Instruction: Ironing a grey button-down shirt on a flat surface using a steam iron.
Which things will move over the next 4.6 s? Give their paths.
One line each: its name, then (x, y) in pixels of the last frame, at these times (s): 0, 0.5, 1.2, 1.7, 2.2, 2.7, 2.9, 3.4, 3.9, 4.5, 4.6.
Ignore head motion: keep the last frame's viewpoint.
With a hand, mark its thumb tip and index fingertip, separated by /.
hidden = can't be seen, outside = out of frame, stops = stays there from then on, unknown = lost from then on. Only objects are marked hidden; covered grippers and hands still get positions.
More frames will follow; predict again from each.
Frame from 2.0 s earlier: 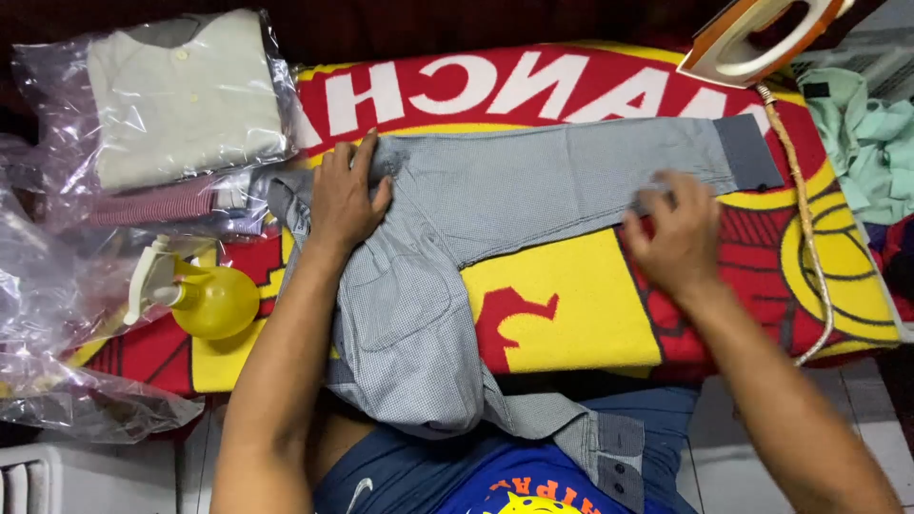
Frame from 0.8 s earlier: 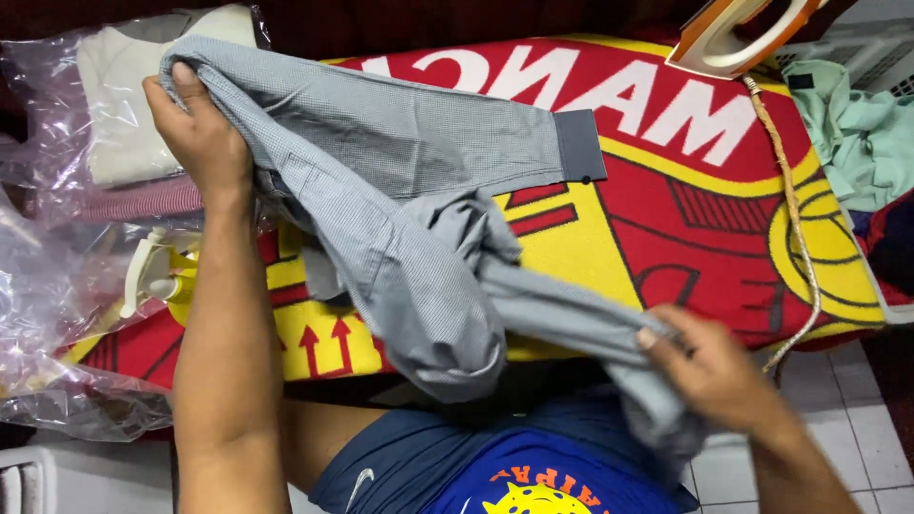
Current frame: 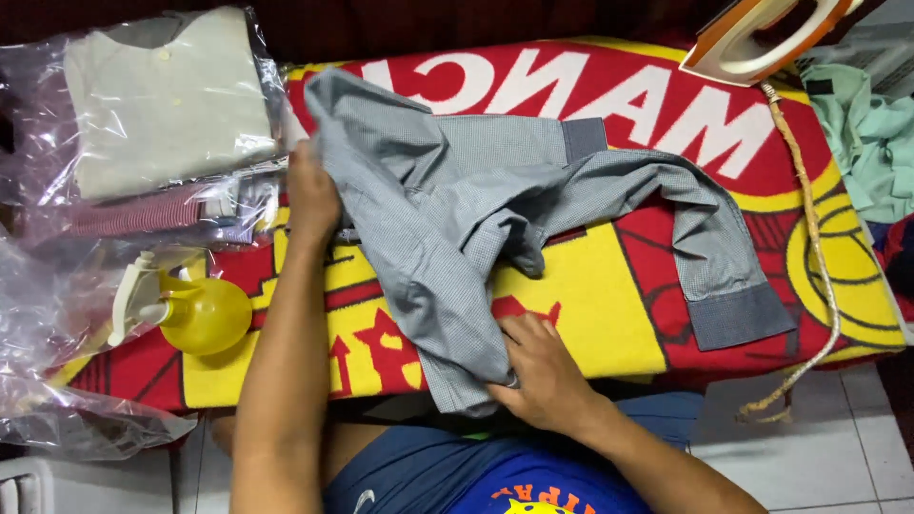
grey button-down shirt: (464, 221) (479, 177) (500, 356) (508, 233) (516, 193) (528, 193) (530, 196) (528, 199) (526, 208) (533, 198) (535, 198)
left hand: (316, 165)/(327, 148) (325, 141)/(329, 137) (393, 326)/(407, 329) (237, 121)/(258, 87) (376, 131)/(323, 94) (384, 163)/(363, 131) (382, 201)/(364, 118) (363, 175)/(340, 123) (494, 364)/(496, 323) (352, 301)/(362, 279) (363, 308)/(376, 289)
right hand: (487, 384)/(482, 338) (609, 186)/(630, 150) (645, 419)/(667, 404) (783, 166)/(776, 117) (596, 126)/(605, 94) (621, 125)/(626, 112) (654, 130)/(692, 94) (698, 139)/(713, 104) (682, 137)/(683, 134) (673, 193)/(676, 137) (669, 194)/(679, 139)

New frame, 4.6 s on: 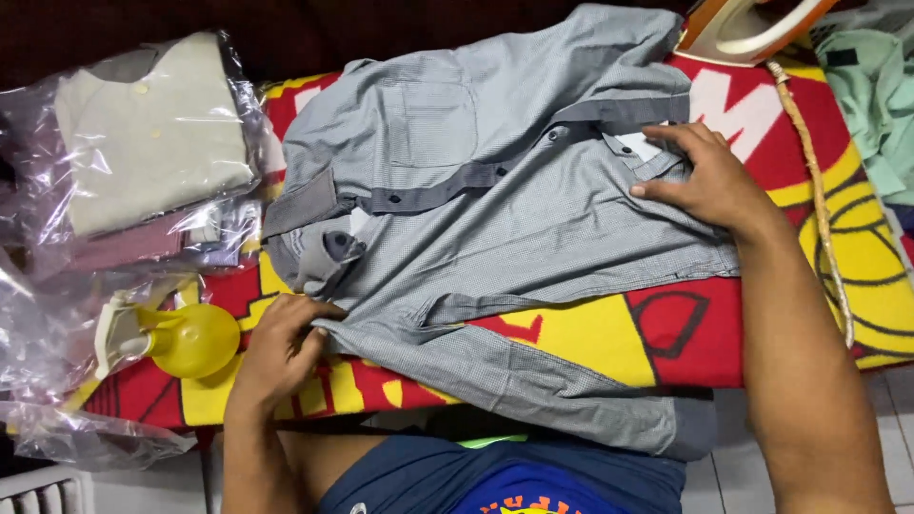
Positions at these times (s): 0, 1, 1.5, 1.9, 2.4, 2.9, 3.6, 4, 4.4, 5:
grey button-down shirt: (493, 214) (516, 208) (508, 204) (499, 207) (493, 208) (478, 212) (494, 205) (498, 203) (506, 207) (502, 197)
left hand: (321, 340)/(337, 318) (384, 160)/(373, 156) (385, 156)/(353, 139) (460, 331)/(408, 273) (482, 402)/(491, 378) (399, 469)/(414, 446) (319, 291)/(310, 257) (251, 242)/(247, 215) (318, 229)/(298, 176) (584, 131)/(574, 95)
right hand: (638, 197)/(648, 136) (709, 168)/(728, 159) (700, 165)/(726, 159) (703, 163)/(723, 165) (711, 152)/(731, 151) (707, 152)/(726, 149) (734, 201)/(760, 178) (738, 228)/(773, 206) (731, 205)/(754, 178) (697, 88)/(701, 86)

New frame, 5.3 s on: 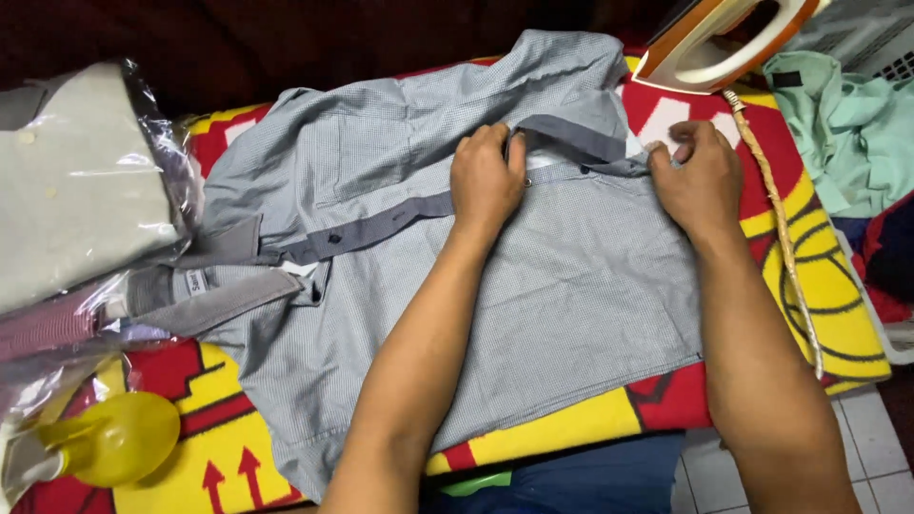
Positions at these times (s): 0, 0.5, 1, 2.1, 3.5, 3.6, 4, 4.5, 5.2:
grey button-down shirt: (457, 243) (451, 244) (454, 245) (463, 248) (453, 253) (454, 253) (450, 253) (451, 248) (449, 269)
left hand: (520, 141)/(511, 140) (547, 153)/(526, 128) (543, 157)/(530, 128) (621, 222)/(597, 155) (593, 213)/(585, 152) (591, 213)/(583, 160) (590, 215)/(586, 167) (573, 225)/(569, 171) (434, 364)/(408, 266)
right hand: (657, 153)/(677, 139) (649, 160)/(657, 139) (657, 145)/(659, 121) (674, 159)/(694, 157) (676, 138)/(664, 121) (682, 148)/(666, 126) (605, 186)/(610, 144) (579, 191)/(599, 147) (589, 298)/(621, 240)

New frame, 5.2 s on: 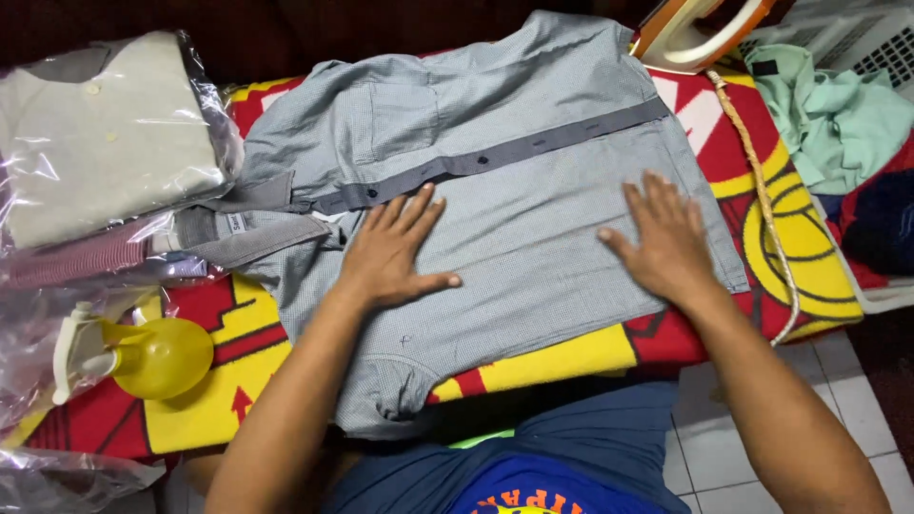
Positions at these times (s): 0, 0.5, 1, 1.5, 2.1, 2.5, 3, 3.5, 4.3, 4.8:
left hand: (463, 281)/(441, 202) (424, 264)/(399, 210) (408, 300)/(354, 214) (273, 219)/(236, 179) (246, 221)/(231, 210) (280, 185)/(285, 161) (277, 190)/(268, 173) (227, 180)/(246, 162) (281, 224)/(249, 208) (253, 225)/(249, 194)
right hand: (600, 233)/(627, 186) (663, 214)/(702, 177) (660, 216)/(690, 181) stops

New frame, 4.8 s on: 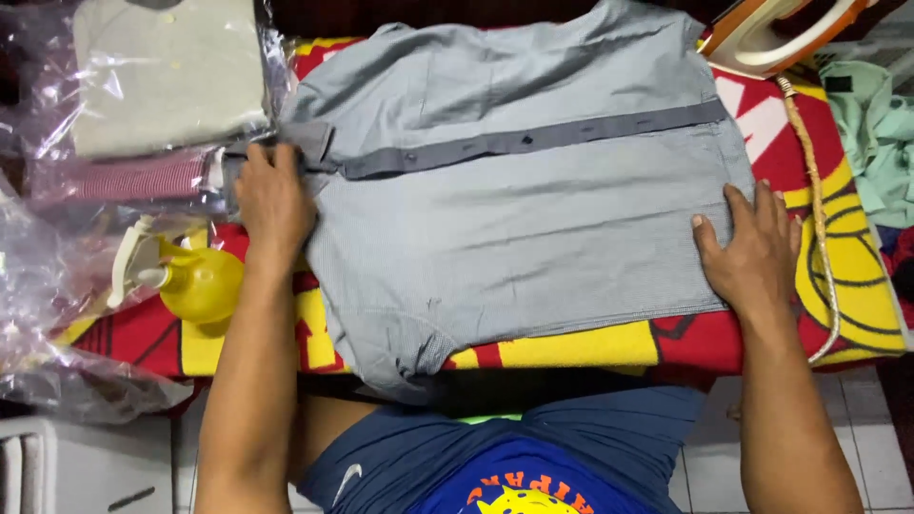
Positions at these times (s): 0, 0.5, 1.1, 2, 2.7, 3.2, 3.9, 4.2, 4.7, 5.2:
orange and white iron: (778, 31) (778, 31) (778, 31) (783, 36) (669, 75) (455, 213) (408, 261) (490, 228) (419, 254) (464, 256)
left hand: (291, 183)/(292, 152) (515, 274)/(486, 216) (450, 300)/(420, 237) (481, 363)/(483, 305) (518, 286)/(516, 234) (433, 206)/(429, 204) (421, 237)/(394, 221) (515, 204)/(485, 177) (429, 225)/(406, 208) (488, 229)/(468, 209)
right hand: (699, 221)/(732, 191) (567, 226)/(582, 182) (722, 184)/(749, 154) (813, 26)/(816, 21) (731, 62)/(709, 59) (406, 227)/(408, 194) (676, 175)/(702, 142) stops

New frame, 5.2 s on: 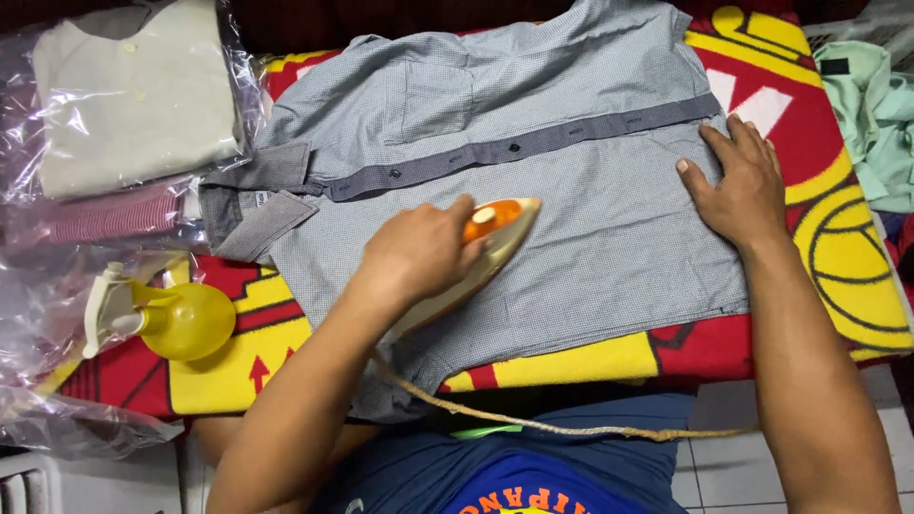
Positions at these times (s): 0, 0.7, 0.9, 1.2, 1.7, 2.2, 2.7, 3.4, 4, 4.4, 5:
orange and white iron: (457, 267) (461, 314) (440, 280) (405, 242) (445, 305) (423, 269) (505, 308) (433, 277) (540, 239) (451, 237) (497, 203)
left hand: (481, 238)/(459, 215) (477, 302)/(462, 271) (463, 254)/(439, 232) (418, 218)/(394, 191) (459, 292)/(438, 268) (443, 247)/(423, 225) (532, 313)/(515, 287) (450, 264)/(432, 232) (572, 234)/(554, 206) (472, 225)/(456, 189) (519, 186)/(498, 158)

